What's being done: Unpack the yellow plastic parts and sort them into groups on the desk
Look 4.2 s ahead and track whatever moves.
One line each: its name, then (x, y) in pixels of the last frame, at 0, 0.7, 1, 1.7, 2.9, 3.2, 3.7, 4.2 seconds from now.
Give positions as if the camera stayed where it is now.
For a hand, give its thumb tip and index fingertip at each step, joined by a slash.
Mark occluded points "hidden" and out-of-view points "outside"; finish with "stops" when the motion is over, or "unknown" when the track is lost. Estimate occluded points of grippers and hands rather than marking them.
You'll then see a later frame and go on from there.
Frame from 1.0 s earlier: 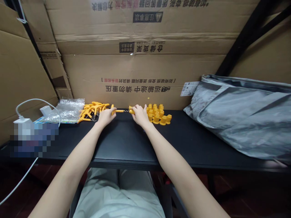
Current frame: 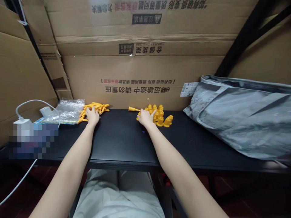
yellow T-handle corkscrew: (138, 110) (138, 110) (138, 110) hidden (117, 108) (117, 111) stops
yellow plastic corkscrew cap: (132, 109) (132, 109) (132, 109) hidden (128, 110) stops
left hand: (96, 111)/(95, 107) (95, 113)/(96, 108) (96, 113)/(97, 108) (98, 112)/(99, 107) (115, 113)/(115, 103) (116, 114)/(118, 107) stops
right hand: (139, 116)/(140, 113) (142, 116)/(141, 112) (136, 113)/(135, 110) (130, 112)/(129, 108) (126, 112)/(127, 109) (125, 113)/(126, 111) (125, 115)/(124, 115) (127, 113)/(125, 113)

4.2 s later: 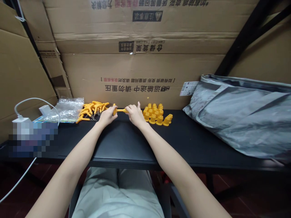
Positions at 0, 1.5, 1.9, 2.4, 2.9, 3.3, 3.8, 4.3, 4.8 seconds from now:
yellow T-handle corkscrew: (117, 110) (116, 113) (117, 113) (116, 113) (114, 111) (100, 105) (86, 103) (86, 106) hidden
yellow plastic corkscrew cap: (126, 111) (126, 113) (127, 113) (126, 114) (131, 113) (138, 115) (138, 115) stops
left hand: (116, 114)/(117, 108) (116, 115)/(116, 111) (117, 115)/(118, 112) (115, 115)/(117, 112) (113, 112)/(114, 109) (102, 108)/(103, 104) (91, 109)/(90, 103) (92, 110)/(92, 106) (95, 110)/(94, 105)
right hand: (127, 112)/(124, 111) (126, 114)/(123, 112) (129, 113)/(125, 112) (125, 116)/(124, 113) (131, 114)/(130, 111) (138, 117)/(138, 112) (139, 115)/(138, 111) (130, 117)/(129, 115) (128, 120)/(127, 118)

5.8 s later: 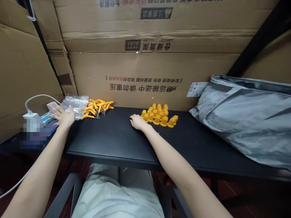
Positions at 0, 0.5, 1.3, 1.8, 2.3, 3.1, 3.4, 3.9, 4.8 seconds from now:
yellow T-handle corkscrew: hidden hidden hidden hidden (89, 108) (110, 108) (111, 110) stops
yellow plastic corkscrew cap: hidden hidden hidden hidden hidden (143, 115) (142, 115) (142, 115) (133, 116)
left hand: (72, 107)/(53, 102) (77, 107)/(58, 99) (96, 110)/(95, 106) unknown
right hand: (131, 120)/(130, 118) (131, 120)/(130, 118) (131, 120)/(130, 118) (131, 120)/(130, 118) (131, 120)/(130, 118) (145, 114)/(144, 111) (144, 115)/(143, 112) (145, 115)/(144, 111) (133, 114)/(134, 110)

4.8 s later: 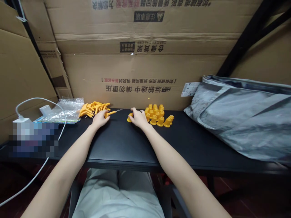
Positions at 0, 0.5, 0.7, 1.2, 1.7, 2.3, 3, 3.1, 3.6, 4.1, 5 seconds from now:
yellow T-handle corkscrew: (109, 114) (109, 114) (109, 114) (109, 114) (111, 116) (112, 116) stops
yellow plastic corkscrew cap: (130, 117) (132, 116) (135, 115) (138, 115) (131, 116) (129, 115) (126, 116) stops
left hand: (109, 117)/(109, 112) (109, 117)/(109, 113) (109, 117)/(109, 113) (109, 117)/(109, 113) (111, 119)/(111, 115) (112, 118)/(112, 114) (113, 119)/(114, 115) stops
right hand: (130, 115)/(130, 111) (130, 118)/(131, 117) (133, 117)/(134, 116) (136, 117)/(139, 116) (133, 118)/(130, 115) (131, 117)/(128, 114) (128, 120)/(126, 112) (128, 120)/(127, 113) (129, 108)/(130, 120) (128, 113)/(129, 119) (128, 114)/(127, 116)

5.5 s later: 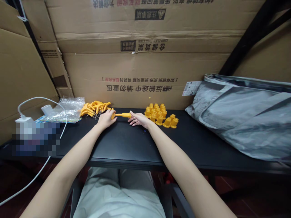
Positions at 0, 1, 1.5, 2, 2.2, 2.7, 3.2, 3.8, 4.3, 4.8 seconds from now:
yellow T-handle corkscrew: (115, 115) (115, 115) (115, 115) (135, 109) (144, 109) stops
yellow plastic corkscrew cap: (127, 115) (126, 115) (126, 114) (138, 112) hidden hidden hidden (147, 113) stops
yellow plastic corkscrew cap: hidden hidden hidden hidden hidden hidden hidden (152, 111) (137, 117) (134, 117)
left hand: (116, 118)/(115, 113) (116, 118)/(115, 113) (116, 118)/(116, 112) (115, 119)/(116, 110) (115, 120)/(117, 112) (115, 120)/(117, 112) (115, 120)/(117, 113) (114, 119)/(115, 114) (93, 114)/(93, 109) (87, 112)/(89, 108)
right hand: (129, 111)/(128, 118) (127, 113)/(127, 115) (127, 115)/(128, 113) (137, 115)/(136, 108) (133, 117)/(132, 113) (135, 115)/(135, 115) (140, 115)/(141, 115) (151, 109)/(152, 108) (134, 122)/(135, 117) (132, 120)/(134, 119)

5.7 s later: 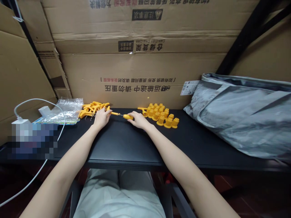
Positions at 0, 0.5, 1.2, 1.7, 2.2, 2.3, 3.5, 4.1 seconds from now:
left hand: (110, 114)/(112, 111) (115, 117)/(116, 115) (114, 117)/(115, 114) (114, 118)/(115, 115) (114, 117)/(115, 115) (114, 117)/(115, 114) (115, 117)/(116, 115) (117, 119)/(116, 115)
right hand: (128, 120)/(127, 116) (129, 117)/(124, 113) (128, 113)/(127, 115) (129, 113)/(130, 115) (127, 114)/(129, 115) (128, 110)/(130, 116) (128, 112)/(128, 113) (128, 114)/(128, 114)

